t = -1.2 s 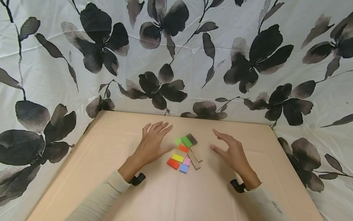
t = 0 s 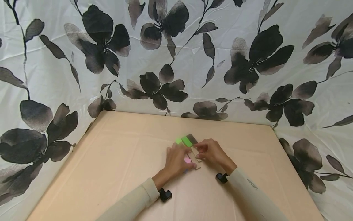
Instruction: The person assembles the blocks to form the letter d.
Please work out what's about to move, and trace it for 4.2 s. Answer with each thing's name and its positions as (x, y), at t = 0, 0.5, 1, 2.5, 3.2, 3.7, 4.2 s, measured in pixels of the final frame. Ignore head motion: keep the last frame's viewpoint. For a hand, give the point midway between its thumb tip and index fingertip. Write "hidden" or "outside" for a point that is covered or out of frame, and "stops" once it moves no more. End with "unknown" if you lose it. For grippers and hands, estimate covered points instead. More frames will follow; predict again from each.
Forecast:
long plain wooden block: (194, 161) (196, 162) (199, 168) (205, 171) (206, 174) stops
long plain wooden block: (196, 154) (198, 155) (206, 158) stops
left hand: (194, 160) (195, 162) (198, 167) (204, 172) (205, 175) (205, 171) (205, 170)
right hand: (194, 152) (197, 154) (205, 156) (205, 152) (206, 154) (205, 145) (194, 137)

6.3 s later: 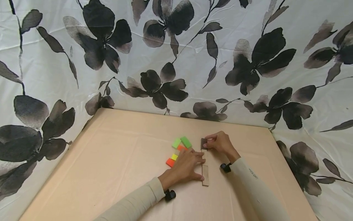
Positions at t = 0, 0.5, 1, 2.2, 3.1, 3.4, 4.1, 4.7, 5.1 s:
green block: (186, 142) (186, 142) (186, 142) (186, 141) (199, 132) (202, 133) stops
right hand: (204, 142) (205, 143) (204, 143) (187, 140) (200, 131) (202, 132) (203, 134) (205, 134) (206, 145)

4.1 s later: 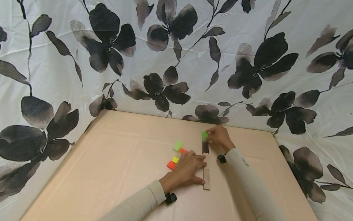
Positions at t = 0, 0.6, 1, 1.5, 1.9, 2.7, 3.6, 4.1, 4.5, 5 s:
left hand: (206, 175) (206, 175) (206, 175) (207, 172) (206, 169) (202, 165) (203, 164) (202, 164) (193, 152) (186, 149)
right hand: (205, 136) (207, 136) (208, 148) (207, 160) stops

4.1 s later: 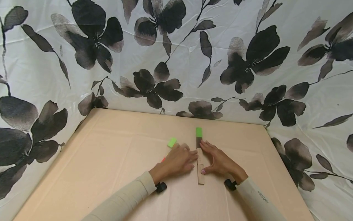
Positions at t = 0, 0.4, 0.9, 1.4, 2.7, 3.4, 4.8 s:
orange block: (177, 148) (177, 148) (180, 149) (187, 149) (192, 148) stops
left hand: (195, 162) (186, 150) (178, 147) (187, 148) (192, 147) (180, 144) (179, 151)

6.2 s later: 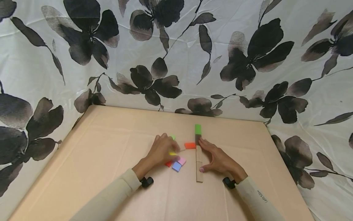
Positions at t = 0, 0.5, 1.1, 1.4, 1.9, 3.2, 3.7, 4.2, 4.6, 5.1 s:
red block: (168, 164) (167, 163) (165, 163) (163, 159) (161, 155) (155, 150) hidden hidden hidden hidden
pink block: (182, 161) (182, 164) (171, 171) (164, 170) (158, 165) hidden hidden hidden hidden hidden
blue block: (176, 166) (176, 170) (164, 177) (158, 177) (152, 173) stops
left hand: (178, 154) (180, 164) (169, 171) (162, 170) (159, 164) (159, 152) (170, 156) (170, 159) (172, 160) (173, 157)

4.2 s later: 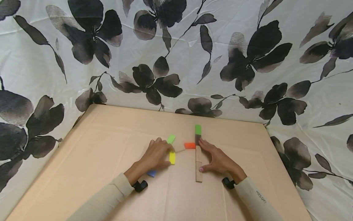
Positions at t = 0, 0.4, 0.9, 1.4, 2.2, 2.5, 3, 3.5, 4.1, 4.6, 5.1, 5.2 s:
light green block: (171, 139) (171, 139) (171, 139) (171, 139) (171, 139) (171, 139) (171, 139) (171, 139) (171, 139) (169, 141) (163, 150) (162, 153)
left hand: (170, 158) (172, 159) (174, 157) (178, 147) (176, 148) (172, 156) (170, 154) (170, 154) (168, 139) (168, 142) (162, 152) (161, 154)

